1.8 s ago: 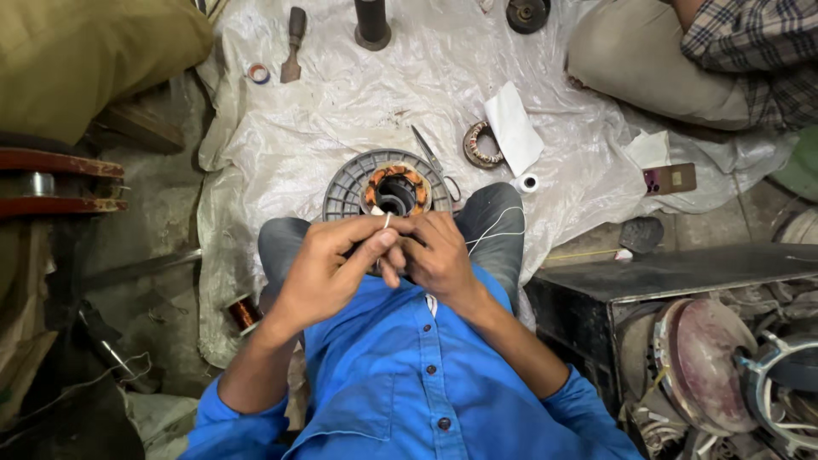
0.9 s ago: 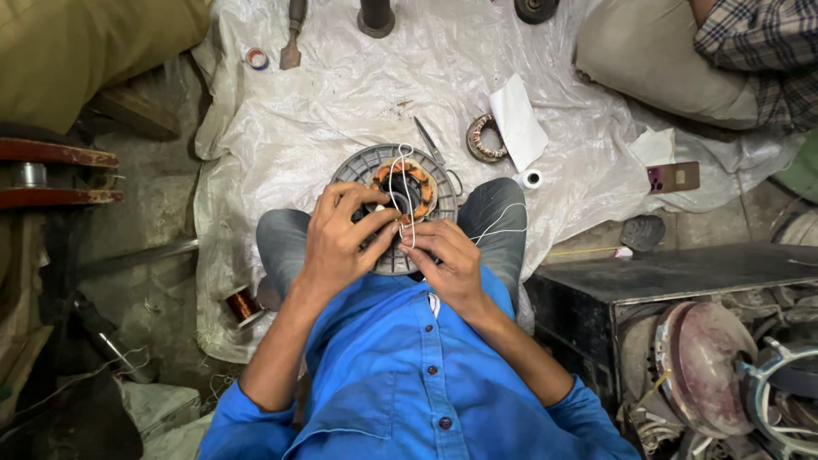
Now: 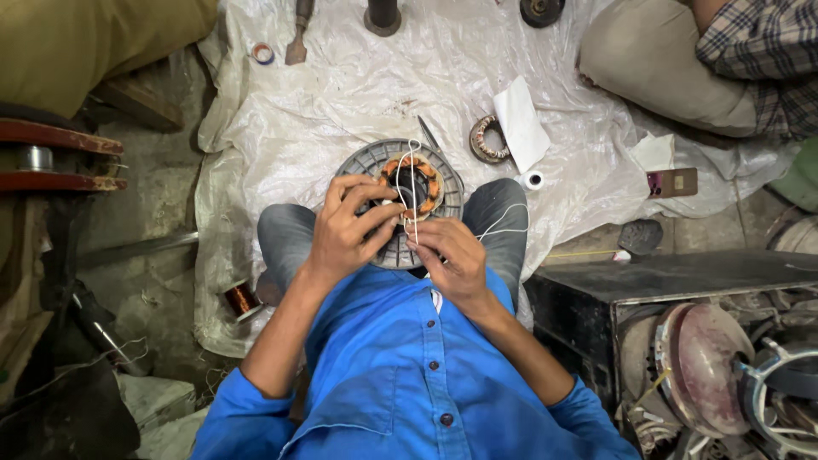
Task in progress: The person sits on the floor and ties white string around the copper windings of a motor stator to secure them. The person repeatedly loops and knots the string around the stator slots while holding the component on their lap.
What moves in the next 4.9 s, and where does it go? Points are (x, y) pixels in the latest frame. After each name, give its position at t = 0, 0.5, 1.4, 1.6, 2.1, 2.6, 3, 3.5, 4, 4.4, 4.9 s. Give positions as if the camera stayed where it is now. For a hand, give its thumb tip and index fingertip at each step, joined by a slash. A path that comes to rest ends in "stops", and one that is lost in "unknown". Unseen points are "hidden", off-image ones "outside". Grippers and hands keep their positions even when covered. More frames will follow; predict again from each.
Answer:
white string: (414, 211) (414, 212) (409, 187) (406, 190) (407, 188) (405, 186) (404, 184) (406, 184) (514, 223) (492, 220) (483, 236)
right hand: (407, 245)/(413, 237) (408, 251)/(412, 246) (404, 195)/(413, 189) (405, 194)/(415, 189) (404, 194)/(412, 190) (407, 190)/(413, 189) (400, 186)/(410, 186) (422, 200)/(439, 189) (634, 260)/(610, 233) (525, 217)/(553, 192) (413, 244)/(417, 236)

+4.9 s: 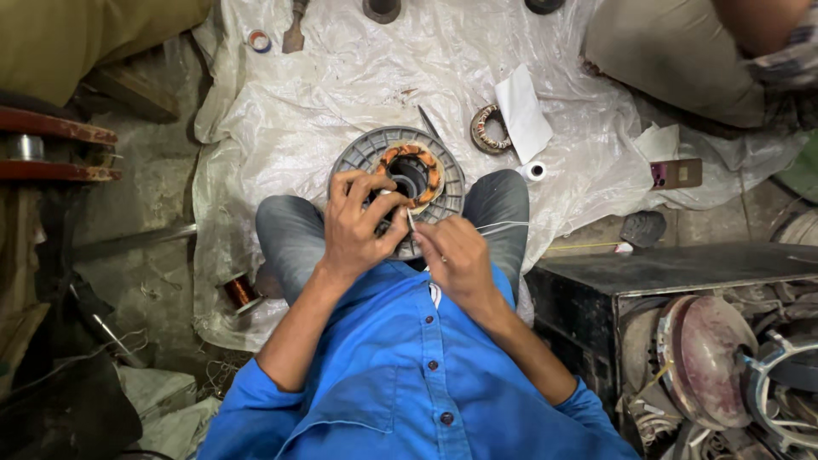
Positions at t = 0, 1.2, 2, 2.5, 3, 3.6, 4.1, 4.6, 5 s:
white string: (486, 229) (410, 254) (416, 243) (412, 243) (448, 257) (468, 250) (512, 253) (467, 262) (430, 242)
left hand: (401, 209)/(400, 199) (399, 225)/(403, 199) (410, 218)/(410, 196) (406, 224)/(410, 203) (437, 284)/(437, 268) (465, 300)/(472, 259) (446, 305)/(443, 285) (406, 316)/(405, 310) (407, 286)/(398, 256)
right hand: (414, 236)/(418, 228) (406, 275)/(417, 270) (427, 264)/(424, 275) (410, 294)/(421, 293) (459, 275)/(461, 265) (473, 283)/(472, 274) (640, 197)/(633, 169) (561, 211)/(545, 191) (514, 255)/(487, 213)

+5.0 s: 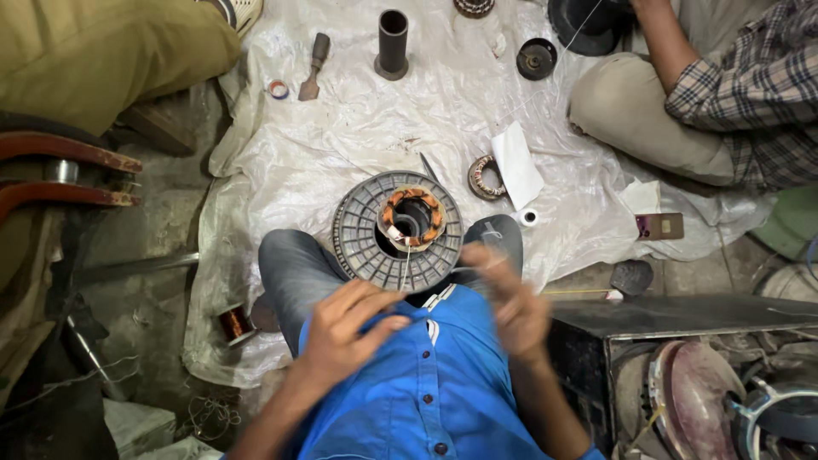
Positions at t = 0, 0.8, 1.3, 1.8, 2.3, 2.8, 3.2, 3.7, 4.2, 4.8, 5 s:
white string: (428, 284) (436, 303) (425, 276) (398, 293) (396, 304) (391, 307) (390, 308) (386, 308) (387, 304) (421, 263) (390, 283)
left hand: (406, 325)/(398, 296) (347, 344)/(347, 335) (417, 278)/(415, 257) (398, 270)/(393, 261) (406, 268)/(389, 219) (399, 268)/(399, 244) (399, 268)/(400, 247) (399, 271)/(400, 247) (406, 266)/(398, 226) (411, 309)/(407, 296) (421, 330)/(425, 304)
right hand: (506, 297)/(481, 258) (658, 217)/(660, 207) (430, 274)/(431, 262) (438, 279)/(439, 270) (463, 237)/(466, 233) (452, 236)/(457, 230) (446, 236)/(448, 231) (437, 240)/(439, 236) (412, 242)/(413, 231) (433, 290)/(431, 284) (400, 371)/(396, 358)

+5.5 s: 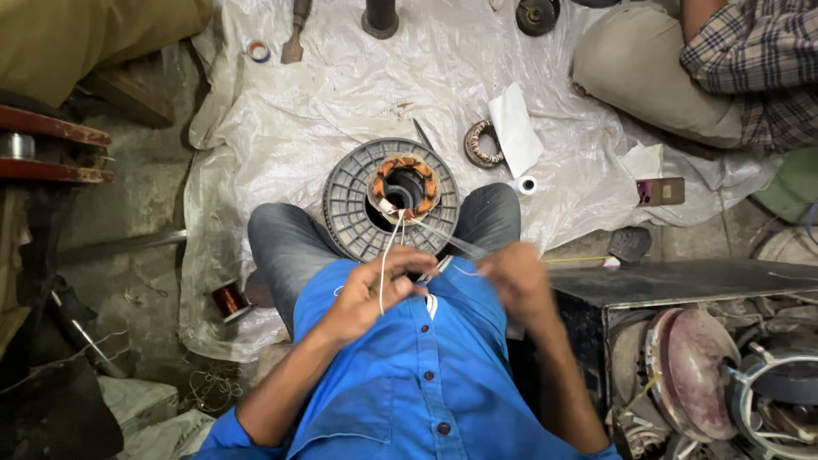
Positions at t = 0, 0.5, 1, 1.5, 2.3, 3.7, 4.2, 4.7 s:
white string: (396, 243) (406, 245) (438, 212) (407, 240) (396, 229) (436, 222) (435, 226) (418, 195)
left hand: (403, 290)/(422, 280) (396, 284)/(420, 298) (389, 314)/(412, 314) (387, 341)/(415, 335) (397, 255)/(423, 253) (397, 228)/(391, 221) (399, 233)/(400, 213) (404, 236)/(395, 213)
right hand: (484, 271)/(486, 268) (470, 236)/(480, 215) (586, 194)/(591, 194) (442, 224)/(448, 216) (412, 252)/(409, 236) (412, 250)/(419, 245) (412, 252)/(414, 246) (410, 208)/(414, 202)

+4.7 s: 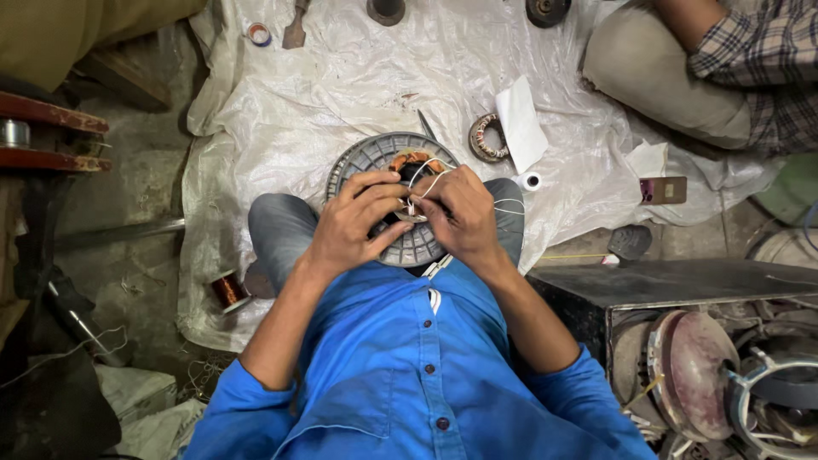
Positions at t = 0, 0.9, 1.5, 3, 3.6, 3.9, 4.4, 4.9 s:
white string: (426, 185) (421, 185) (424, 183) (414, 242) (418, 240) (416, 238) (447, 282) (469, 279)
left hand: (411, 226)/(402, 203) (407, 213)/(399, 198) (405, 216)/(404, 202) (415, 234)/(413, 205) (412, 227)/(419, 203) (408, 227)/(416, 203) (423, 274)/(435, 262) (435, 290)/(438, 279)
right hand: (417, 198)/(421, 192) (414, 197)/(419, 189) (432, 208)/(445, 197) (428, 282)/(419, 282) (448, 267)/(436, 278) (426, 278)/(428, 286) (467, 299)/(480, 301) (502, 284)/(513, 278)

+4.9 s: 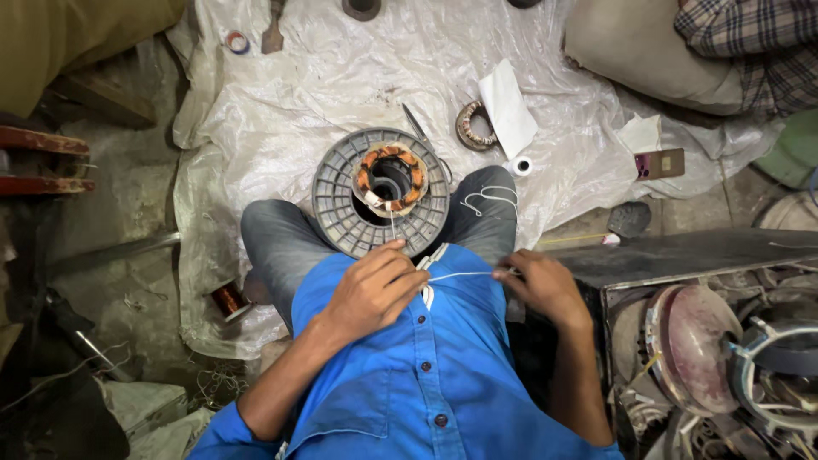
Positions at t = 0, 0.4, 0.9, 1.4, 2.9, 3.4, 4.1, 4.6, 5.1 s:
white string: (460, 273) (468, 269) (467, 269) (458, 259) (429, 267) (428, 265) (432, 268) (408, 257) (417, 231)
left hand: (423, 288)/(425, 277) (424, 282)/(425, 273) (421, 284)/(425, 270) (455, 297)/(446, 267) (400, 228)/(378, 189) (395, 225)/(378, 200) (395, 221)/(380, 195) (391, 230)/(379, 224) (419, 281)/(409, 271)
right hand: (495, 275)/(506, 268) (490, 224)/(493, 213) (497, 201)/(501, 203) (470, 230)/(477, 216) (437, 189)/(439, 185) (428, 189)/(433, 187) (406, 195)/(407, 187) (411, 200)/(417, 176) (427, 248)/(427, 241)

